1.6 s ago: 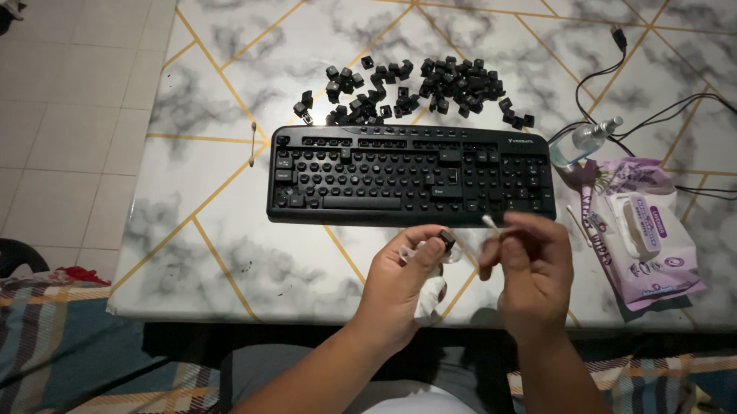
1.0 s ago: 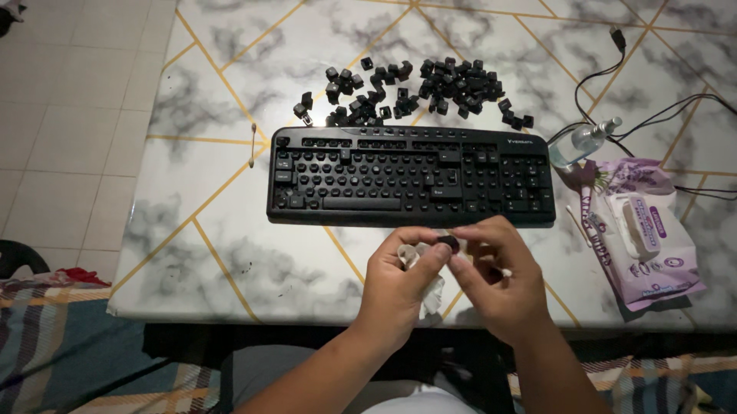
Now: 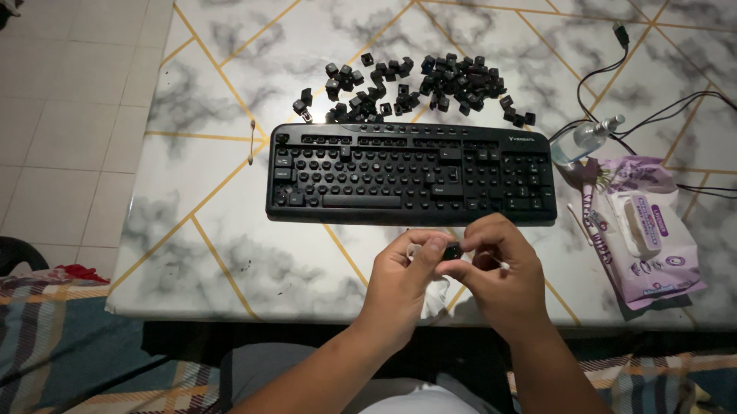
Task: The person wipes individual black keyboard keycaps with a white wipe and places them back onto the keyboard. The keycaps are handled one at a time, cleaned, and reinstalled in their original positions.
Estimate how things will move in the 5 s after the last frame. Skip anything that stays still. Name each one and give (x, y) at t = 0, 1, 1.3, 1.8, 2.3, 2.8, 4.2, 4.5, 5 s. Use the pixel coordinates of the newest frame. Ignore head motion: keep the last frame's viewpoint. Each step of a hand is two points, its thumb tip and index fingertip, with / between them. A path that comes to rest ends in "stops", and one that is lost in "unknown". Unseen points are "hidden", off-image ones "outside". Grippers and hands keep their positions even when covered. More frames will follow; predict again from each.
white wipe: (435, 293) (433, 290) (433, 290) (420, 271) (409, 260) stops
cotton swab: (501, 265) (499, 274) (492, 280) (468, 265) (452, 167) (445, 165) (414, 104) (384, 100) (383, 99)
black keycap: (451, 251) (445, 249) (440, 254) (423, 236) (427, 157) (422, 158) hidden hidden hidden
left hand: (436, 239)/(452, 242) (422, 237)/(444, 251) (422, 239)/(445, 251) (408, 227)/(427, 233) (399, 217)/(406, 211) (389, 213)/(401, 208) stops
right hand: (441, 268)/(465, 248) (447, 269)/(462, 250) (438, 271)/(438, 240) (429, 247)/(432, 227) (428, 164)/(431, 148) (427, 162)/(425, 155) (400, 116)/(396, 109) (372, 112)/(368, 100) (379, 112)/(375, 107)

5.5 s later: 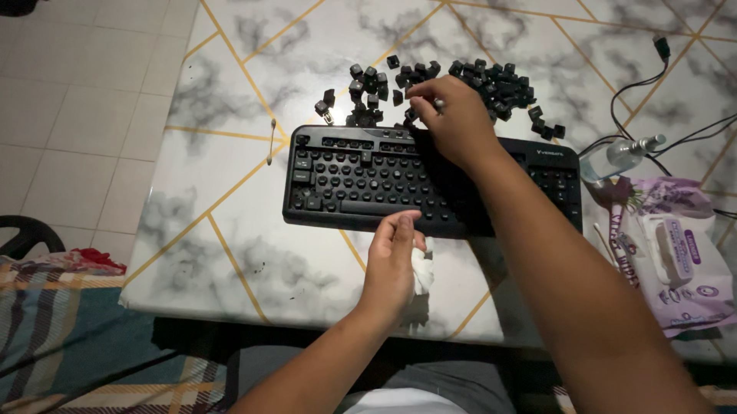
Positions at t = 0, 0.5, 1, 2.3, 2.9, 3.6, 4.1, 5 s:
white wipe: (420, 271) (430, 264) (468, 273) (464, 324) (473, 332) (466, 326) (474, 338) (480, 333)
cotton swab: (438, 103) (490, 248) (533, 272) (524, 284) (493, 292) (506, 286) (496, 300) (497, 298)
black keycap: (411, 113) (433, 242) (476, 253) (469, 275) (476, 290) (468, 278) (476, 287) (483, 290)
left hand: (405, 220)/(420, 219) (407, 235)/(425, 215) (479, 272)/(482, 234) (473, 294)/(484, 267) (487, 307)/(498, 278) (474, 296)/(484, 268) (481, 301)/(500, 279) (489, 311)/(500, 282)
right hand: (411, 100)/(411, 91) (446, 244)/(440, 237) (484, 254)/(491, 247) (514, 300)/(499, 289) (504, 305)/(501, 283) (514, 293)/(519, 278) (503, 302)/(506, 288) (504, 300)/(506, 288)

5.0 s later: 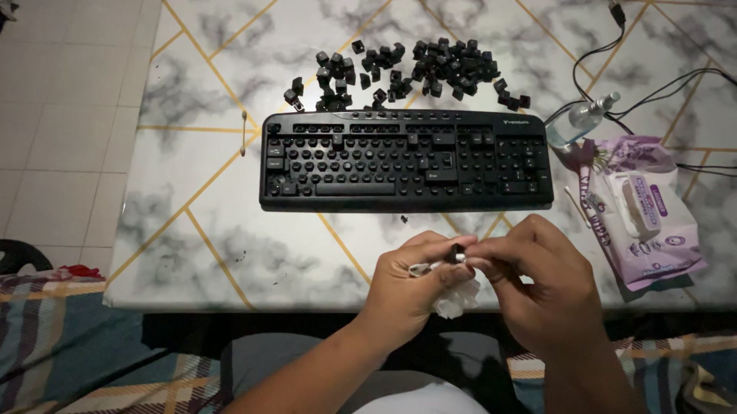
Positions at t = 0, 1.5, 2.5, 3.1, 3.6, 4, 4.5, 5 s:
white wipe: (456, 294) (475, 259) (451, 273) (443, 292) (427, 276) (389, 242) stops
cotton swab: (468, 258) (500, 243) (468, 267) (482, 264) (434, 226) (397, 197) (325, 129) (328, 125)
black keycap: (456, 253) (459, 246) (442, 233) (446, 237) (423, 227) (372, 190) (312, 124) (313, 129)
left hand: (463, 272)/(472, 244) (450, 256)/(464, 238) (428, 235)/(445, 242) (424, 237)/(448, 242) (410, 231)/(427, 228) (355, 207)/(372, 200) (371, 207)/(384, 206) (380, 209)/(392, 208)
right hand: (476, 259)/(475, 246) (468, 258)/(472, 241) (442, 273)/(453, 253) (445, 252)/(452, 224) (428, 243)/(432, 215) (379, 202)/(380, 177) (323, 137)/(322, 119) (320, 136)/(321, 122)

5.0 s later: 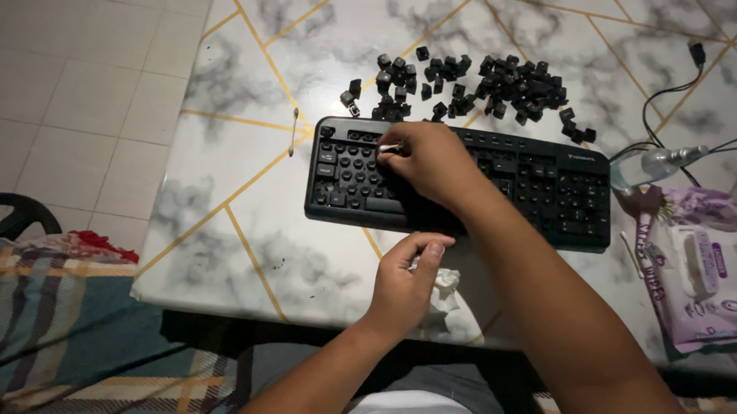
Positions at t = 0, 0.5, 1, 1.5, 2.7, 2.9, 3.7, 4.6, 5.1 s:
white wipe: (443, 286) (444, 287) (445, 288) (445, 287) (442, 290) (440, 292) (436, 275) (464, 310) (484, 314)
cotton swab: (390, 147) (388, 149) (386, 146) (390, 147) (458, 92) (499, 84) (510, 167) (520, 303) (534, 321)
black keycap: hidden hidden hidden hidden hidden hidden (475, 164) (470, 281) (477, 276)
left hand: (441, 247)/(451, 245) (440, 248)/(450, 246) (441, 247)/(452, 247) (440, 247)/(450, 245) (435, 247)/(446, 244) (433, 247)/(443, 247) (421, 238)/(433, 240) (456, 273)/(469, 282) (496, 291)/(495, 274)
right hand: (381, 158)/(383, 143) (381, 158)/(382, 143) (379, 159)/(382, 143) (381, 158)/(383, 144) (443, 88)/(436, 98) (488, 98)/(486, 78) (481, 177)/(488, 157) (467, 300)/(463, 272) (491, 294)/(494, 271)

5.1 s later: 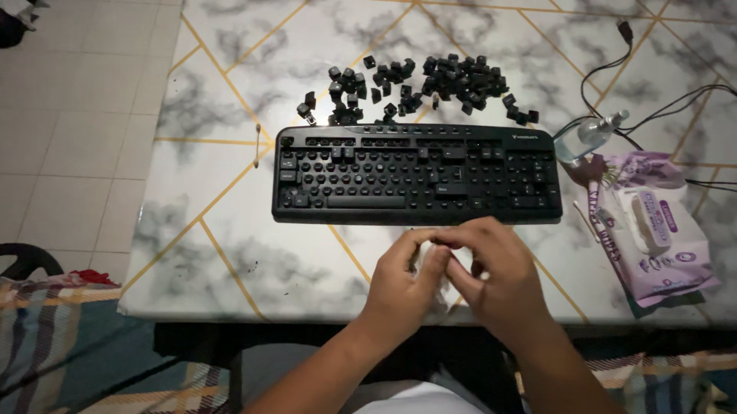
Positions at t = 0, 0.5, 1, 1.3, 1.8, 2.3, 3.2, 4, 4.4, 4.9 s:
white wipe: (438, 276) (433, 285) (431, 288) (438, 294) (443, 294) (444, 291) (444, 299) (452, 298) (461, 300) (460, 305)
cotton swab: (484, 276) (496, 259) (480, 244) (457, 246) (457, 247) (447, 254) hidden hidden hidden (513, 282)
black keycap: (430, 243) (435, 236) (430, 240) (441, 246) (443, 246) (445, 245) (457, 255) (468, 250) (478, 253) (470, 261)
left hand: (443, 252)/(447, 239) (423, 241)/(452, 229) (415, 246)/(447, 232) (431, 256)/(457, 240) (431, 255)/(460, 244) (434, 257)/(460, 246) (449, 258)/(460, 239) (457, 256)/(465, 246) (460, 252)/(475, 252) (448, 245)/(477, 264)
right hand: (445, 258)/(442, 235) (490, 265)/(485, 250) (488, 269)/(476, 219) (467, 261)/(472, 244) (463, 256)/(469, 242) (457, 261)/(458, 247) (465, 272)/(458, 239) (472, 266)/(475, 238) (468, 271)/(480, 241) (470, 282)/(474, 249)

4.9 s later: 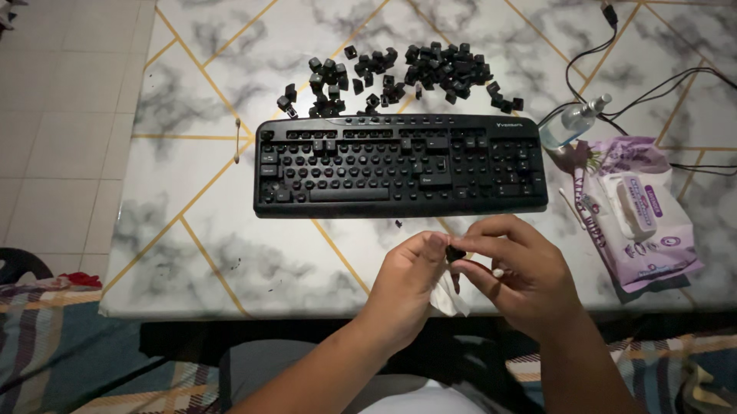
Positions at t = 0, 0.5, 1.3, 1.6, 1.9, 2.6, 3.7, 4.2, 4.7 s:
white wipe: (446, 297) (449, 296) (444, 284) (444, 284) (445, 280) (439, 272) stops
cotton swab: (497, 273) (509, 267) (508, 257) (506, 257) (513, 226) (552, 136) (535, 123) (539, 129) (532, 146)
black keycap: (455, 252) (462, 248) (464, 240) (463, 238) (483, 213) (527, 141) (526, 140) stops
left hand: (432, 236)/(463, 255) (442, 238)/(468, 250) (447, 248)/(457, 238) (445, 246)/(457, 236) (449, 247)/(458, 228) (448, 240)/(454, 229) (444, 238)/(451, 228) (442, 236)/(451, 226) (436, 236)/(449, 228)
right hand: (455, 273)/(458, 240) (464, 263)/(477, 227) (466, 256)/(468, 226) (463, 251)/(467, 223) (484, 226)/(490, 204) (536, 148)/(530, 135) (532, 145)/(533, 139) (535, 146)/(531, 139) (522, 145)/(530, 146)

